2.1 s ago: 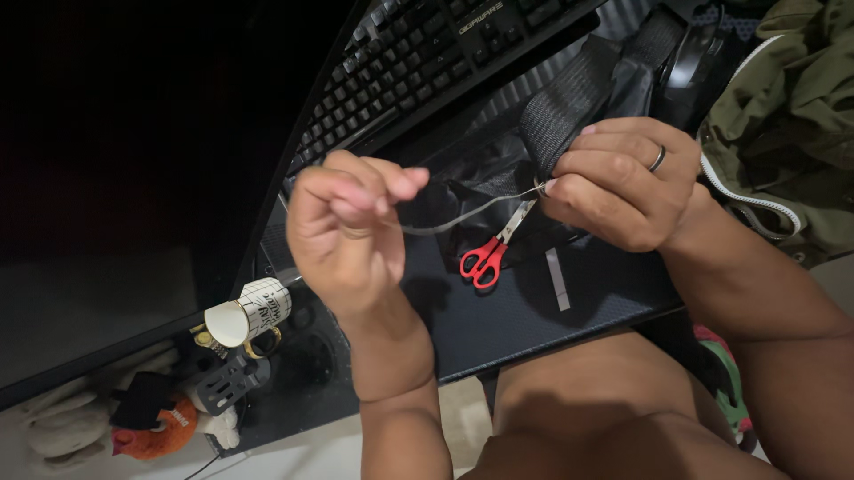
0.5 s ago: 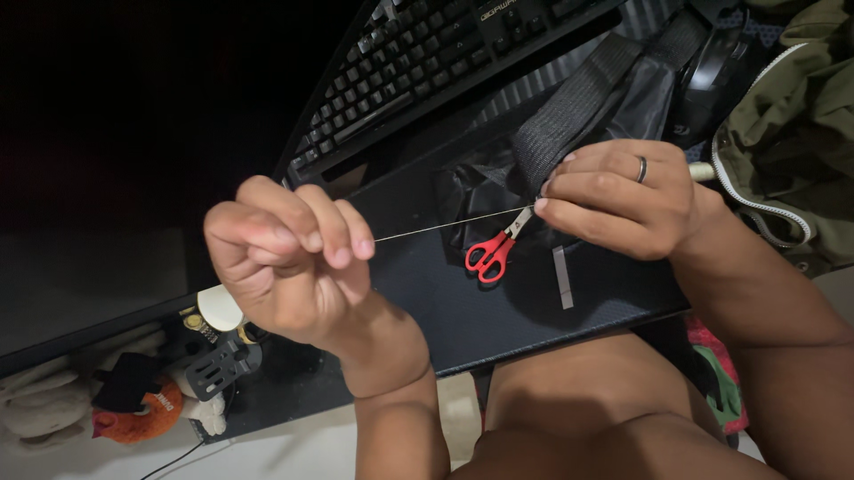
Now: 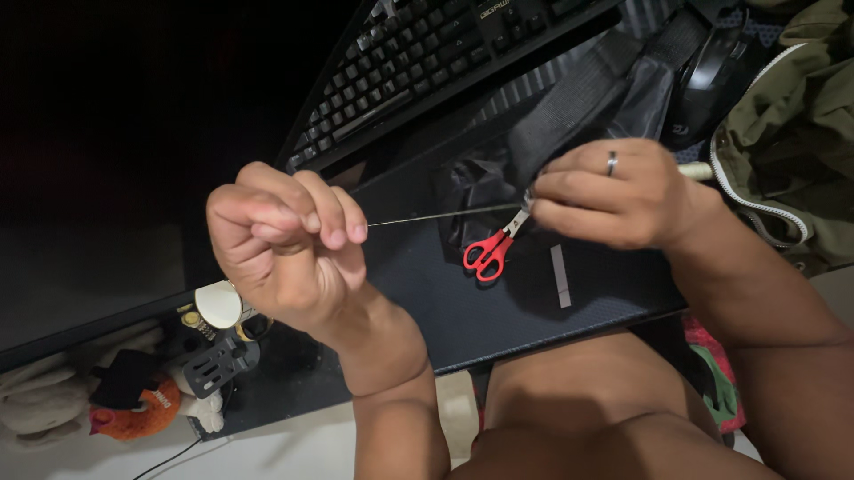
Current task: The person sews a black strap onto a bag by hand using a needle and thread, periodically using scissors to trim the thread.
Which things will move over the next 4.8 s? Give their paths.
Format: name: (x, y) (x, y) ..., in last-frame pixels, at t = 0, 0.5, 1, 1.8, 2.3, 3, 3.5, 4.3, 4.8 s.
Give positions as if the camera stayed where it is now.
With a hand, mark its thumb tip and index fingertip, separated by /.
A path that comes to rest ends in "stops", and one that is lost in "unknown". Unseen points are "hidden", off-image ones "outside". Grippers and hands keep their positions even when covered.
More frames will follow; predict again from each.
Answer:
red-handled scissors: (502, 239) (502, 239) (502, 239) (502, 239) (502, 239) (502, 239) (502, 239) (494, 235) (487, 230)
black bag with strap: (540, 180) (542, 179) (544, 187) (552, 185) (553, 182) (533, 188) (535, 191) (517, 185) (517, 191)
needle with pale thread: (444, 215) (440, 213) (476, 188) (548, 162) (569, 150) (526, 162) (517, 175) (517, 140) (522, 140)
left hand: (275, 205)/(292, 221) (287, 203)/(294, 217) (429, 186)/(427, 186) (546, 174)/(535, 152) (534, 168)/(526, 151) (509, 185)/(500, 153) (509, 194)/(506, 162) (492, 251)/(495, 234) (470, 254)/(476, 221)
right hand: (536, 205)/(540, 203) (531, 207)/(533, 196) (497, 193)/(506, 168) (551, 172)/(532, 161) (618, 76)/(607, 88) (535, 185)/(536, 154) (521, 181)/(526, 165) (528, 141)/(532, 132) (514, 134)/(518, 122)

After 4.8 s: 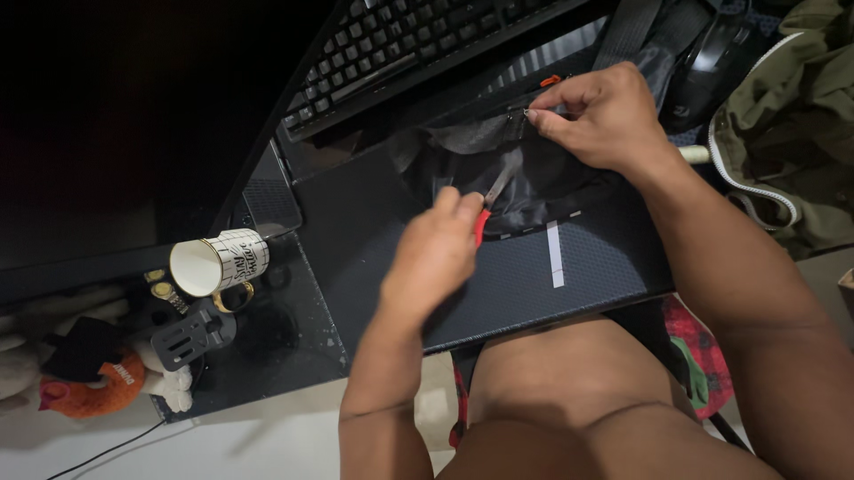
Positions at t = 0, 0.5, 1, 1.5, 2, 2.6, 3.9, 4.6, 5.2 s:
red-handled scissors: (486, 207) (510, 188) (512, 187) (511, 186) (509, 189) (511, 190) (506, 194) stops
needle with pale thread: (526, 113) (517, 112) (519, 120) (518, 118) (519, 120) (523, 125) (516, 133) (513, 152) (516, 158)
left hand: (466, 232)/(473, 198) (507, 225)/(518, 181) (509, 221)/(520, 182) (508, 220)/(521, 182) (502, 226)/(518, 187) (499, 228)/(517, 190) (498, 231)/(516, 187) (475, 227)/(487, 184) (488, 235)/(499, 189)
right hand: (518, 106)/(523, 94) (525, 116)/(526, 100) (520, 120)/(523, 109) (516, 118)/(518, 109) (527, 127)/(529, 117) (522, 130)/(525, 119) (524, 143)/(523, 131) (512, 167)/(520, 157) (504, 169)/(508, 159)

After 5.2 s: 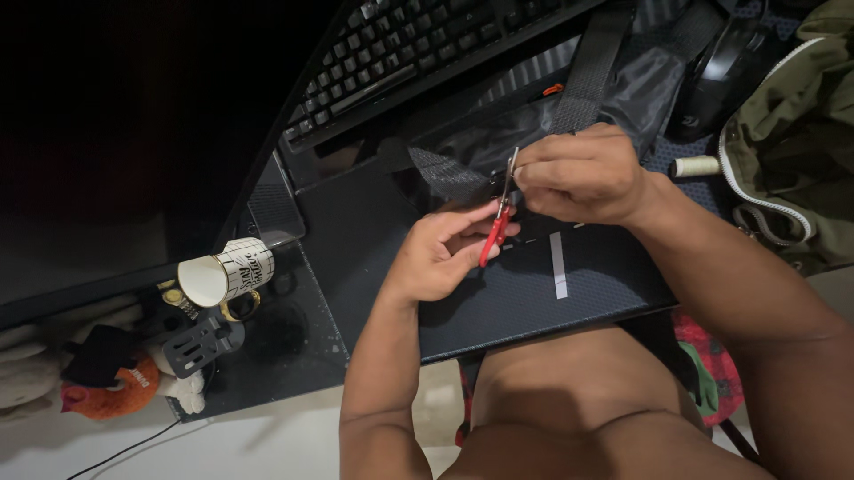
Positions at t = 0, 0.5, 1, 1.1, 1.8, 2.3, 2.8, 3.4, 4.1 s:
red-handled scissors: (500, 208) (503, 205) (452, 187) (432, 191) (465, 187) (467, 179) stops
needle with pale thread: (515, 171) (517, 170) (526, 156) (529, 141) (514, 141) (517, 147) (514, 150) stops
left hand: (490, 245)/(501, 200) (491, 244)/(503, 197) (449, 227)/(447, 187) (432, 234)/(432, 199) (450, 220)/(451, 189) (450, 209)/(456, 178) (454, 203)/(460, 174) stops
right hand: (504, 182)/(507, 172) (512, 183)/(516, 174) (523, 166)/(531, 160) (525, 150)/(534, 146) (520, 148)/(531, 142) (520, 155)/(540, 155) (515, 158)/(535, 157) (513, 164)/(530, 162) (510, 158)/(529, 161)

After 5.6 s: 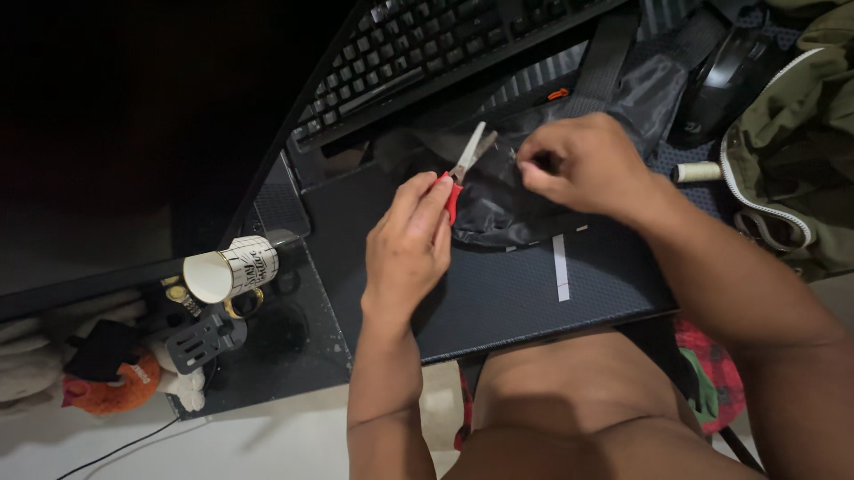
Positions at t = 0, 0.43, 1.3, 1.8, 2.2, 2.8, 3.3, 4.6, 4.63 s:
red-handled scissors: (456, 176) (452, 177) (456, 185) (463, 192) (461, 185) (473, 187) stops
needle with pale thread: (515, 157) (547, 145) hidden hidden (520, 154) (521, 140) (511, 136) (515, 160) (515, 160)
left hand: (446, 211)/(447, 180) (448, 211)/(445, 178) (445, 218)/(447, 190) (447, 221)/(456, 196) (454, 212)/(453, 191) (459, 224)/(459, 190) (462, 222)/(461, 187) (466, 213)/(468, 183) (467, 213)/(469, 184)
right hand: (513, 170)/(513, 155) (552, 163)/(554, 151) (504, 144)/(506, 139) (520, 168)/(512, 138) (524, 165)/(515, 118) (530, 136)/(534, 84) (521, 144)/(532, 98) (520, 166)/(542, 90) (520, 166)/(542, 90)

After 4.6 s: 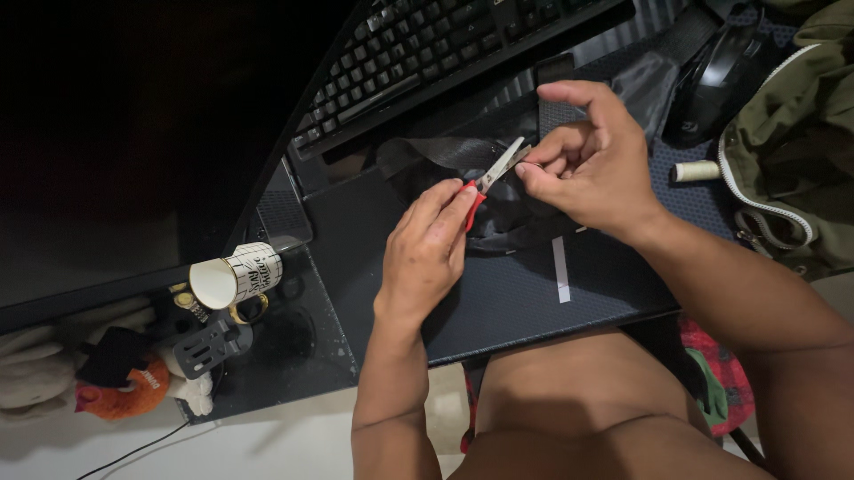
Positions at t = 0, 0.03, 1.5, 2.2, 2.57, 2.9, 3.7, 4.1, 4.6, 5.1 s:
red-handled scissors: (480, 187) (480, 186) (483, 187) (481, 188) (480, 190) (482, 189) (479, 189) (480, 187) (433, 172) (433, 240)
needle with pale thread: (518, 163) (517, 162) (520, 167) (518, 168) (517, 169) (517, 171) (517, 171) (518, 168) (528, 147) (531, 132)
left hand: (468, 215)/(470, 186) (469, 216)/(471, 186) (469, 217)/(474, 184) (470, 216)/(472, 189) (470, 217)/(470, 189) (468, 219)/(472, 188) (469, 217)/(470, 188) (466, 216)/(471, 189) (429, 208)/(425, 178) (419, 246)/(425, 240)
right hand: (522, 169)/(544, 91) (523, 168)/(545, 91) (529, 167)/(547, 95) (528, 171)/(546, 99) (525, 172)/(541, 102) (525, 176)/(539, 103) (526, 174)/(542, 101) (528, 172)/(544, 100) (535, 153)/(521, 124) (543, 114)/(534, 105)

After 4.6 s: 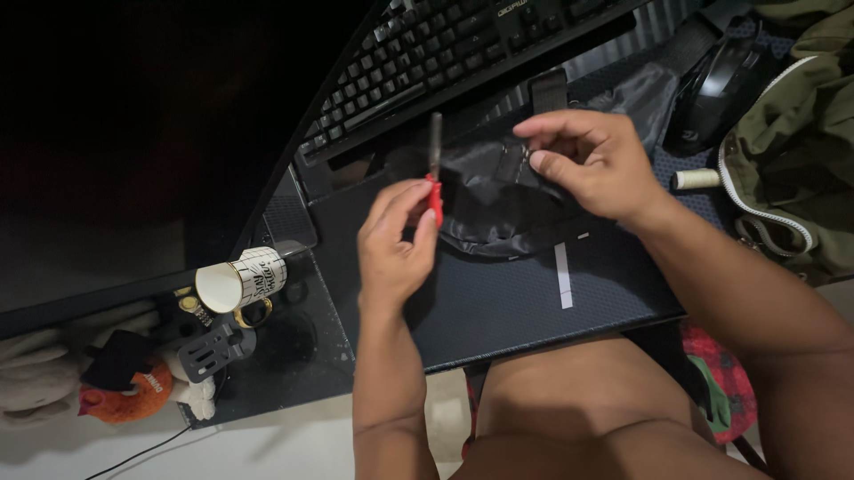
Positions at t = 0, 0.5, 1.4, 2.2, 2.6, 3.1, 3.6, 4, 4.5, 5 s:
red-handled scissors: (435, 176) (435, 243) (453, 271) stops
black bag with strap: (520, 193) (522, 193) (524, 195) (528, 203) (523, 199) (529, 194) (532, 194) (537, 191) (542, 189) (545, 186)
needle with pale thread: (528, 152) (532, 137) (538, 133) (565, 134) (577, 127) (591, 120) (601, 116) (611, 108) (603, 114) (613, 102)
left hand: (431, 211)/(427, 182) (422, 249)/(427, 243) (516, 197)/(502, 140) (503, 195)/(506, 164) (500, 160)/(495, 146) (488, 162)/(509, 132) (502, 165)/(511, 137) (510, 154)/(499, 155) (515, 159)/(504, 141) (508, 170)/(511, 155)
right hand: (536, 158)/(522, 129) (543, 119)/(535, 111) (545, 116)/(551, 74) (594, 122)/(618, 73) (559, 147)/(546, 94) (624, 83)/(622, 59) (627, 87)/(634, 72) (637, 85)/(643, 77) (622, 85)/(631, 79) (635, 71)/(649, 56)

